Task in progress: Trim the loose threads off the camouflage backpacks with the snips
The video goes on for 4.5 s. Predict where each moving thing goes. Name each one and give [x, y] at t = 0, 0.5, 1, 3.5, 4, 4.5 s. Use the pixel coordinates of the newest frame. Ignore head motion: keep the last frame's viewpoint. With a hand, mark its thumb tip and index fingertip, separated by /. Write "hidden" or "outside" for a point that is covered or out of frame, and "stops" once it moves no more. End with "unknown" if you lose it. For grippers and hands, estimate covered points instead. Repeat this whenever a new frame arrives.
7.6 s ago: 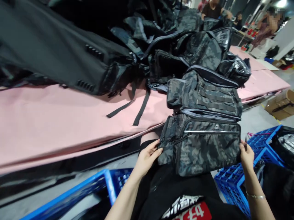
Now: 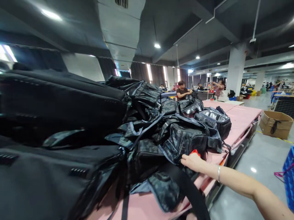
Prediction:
red-handled thread snips: [195, 153] [204, 170] [221, 200] [198, 195] [214, 167] outside
camouflage backpack with reflective strap: [177, 153] [188, 191] [191, 200] hidden hidden outside
camouflage backpack with foil lining: [140, 134] [140, 134] [140, 134] [156, 167] [162, 158] [169, 161]
right hand: [186, 163]/[186, 164] outside [210, 181]/[205, 166] [187, 207]/[182, 196] [198, 173]/[193, 167] outside

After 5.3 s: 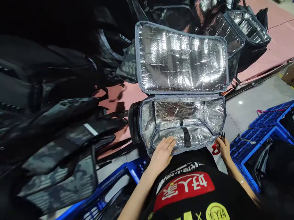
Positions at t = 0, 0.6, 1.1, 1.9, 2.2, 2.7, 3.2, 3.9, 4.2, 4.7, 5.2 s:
red-handled thread snips: [219, 144] [220, 143] [221, 143] [223, 145] [224, 143] [229, 132] [204, 111] [193, 119] [191, 119] [198, 114] [192, 119]
camouflage backpack with foil lining: [181, 104] [182, 100] [181, 100] [175, 103] [172, 101] [175, 105] [176, 105] [162, 115] stops
left hand: [171, 154]/[177, 143] [143, 150]/[142, 149] [144, 150]/[141, 150] [149, 154]/[145, 154] [150, 153]/[146, 154] [158, 129]/[158, 129] [182, 99]/[183, 103] [176, 113]/[179, 116] [176, 115]/[178, 118] stops
right hand: [218, 137]/[218, 141] [217, 138]/[219, 140] [218, 138]/[220, 142] [219, 138]/[220, 139] [220, 137]/[220, 138] [223, 129]/[222, 129] [202, 100]/[199, 106] [189, 111]/[189, 114] [188, 122]/[187, 116] [194, 116]/[193, 112] [189, 120]/[187, 113]

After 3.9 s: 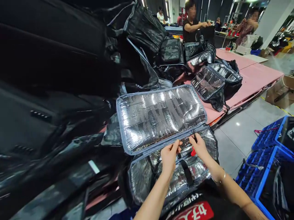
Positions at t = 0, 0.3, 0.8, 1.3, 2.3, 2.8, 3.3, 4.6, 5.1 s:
red-handled thread snips: [194, 144] [193, 145] [198, 139] [194, 144] [195, 142] [194, 151] [194, 142] [196, 139] [188, 128]
left hand: [179, 140]/[182, 143] [179, 142]/[182, 145] [180, 142]/[182, 146] [180, 143]/[182, 145] [181, 143]/[182, 145] [184, 143]/[186, 140] [185, 137]/[185, 138] [182, 148]/[181, 151] [178, 133]/[178, 135]
right hand: [190, 138]/[191, 140] [190, 148]/[189, 142] [195, 141]/[194, 138] [191, 145]/[189, 139] [193, 144]/[190, 140] [191, 143]/[188, 145] [193, 143]/[192, 140] [196, 140]/[192, 137] [187, 130]/[187, 130]

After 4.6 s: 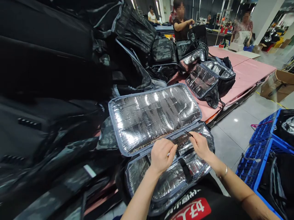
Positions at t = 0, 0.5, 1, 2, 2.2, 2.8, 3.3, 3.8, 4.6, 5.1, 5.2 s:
red-handled thread snips: [190, 136] [183, 126] [189, 120] [181, 117] [181, 117] [180, 119] [181, 116] [178, 117] [184, 116] stops
left hand: [176, 146]/[175, 149] [173, 131]/[173, 134] [171, 130]/[173, 133] [171, 132]/[173, 134] [171, 131]/[172, 135] [170, 132]/[173, 134] [170, 131]/[172, 135] [168, 133]/[171, 136] [171, 131]/[174, 131] [176, 135]/[177, 135] [177, 135]/[178, 135]
right hand: [191, 137]/[187, 134] [181, 128]/[182, 128] [184, 125]/[182, 121] [182, 124]/[180, 126] [182, 124]/[180, 126] [181, 127]/[178, 129] [181, 124]/[179, 124] [177, 127]/[178, 127] [184, 122]/[181, 124] stops

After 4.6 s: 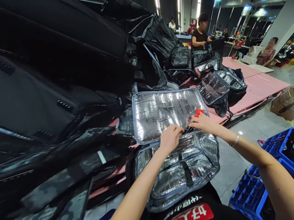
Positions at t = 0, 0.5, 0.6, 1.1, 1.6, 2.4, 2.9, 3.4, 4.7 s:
red-handled thread snips: [194, 119] [194, 120] [194, 120] [201, 125] [198, 136] [185, 150] [193, 145] hidden [190, 145]
left hand: [180, 132]/[183, 132] [185, 137]/[186, 137] [186, 137]/[186, 137] [184, 154]/[184, 154] [161, 149]/[168, 146] [162, 149]/[168, 147] [173, 138]/[174, 137] [175, 140]/[178, 139] [180, 137]/[182, 148]
right hand: [194, 125]/[190, 126] [194, 125]/[191, 127] [194, 125]/[190, 128] [197, 131]/[192, 127] [193, 142]/[187, 138] [178, 151]/[178, 149] [194, 138]/[191, 140] unknown

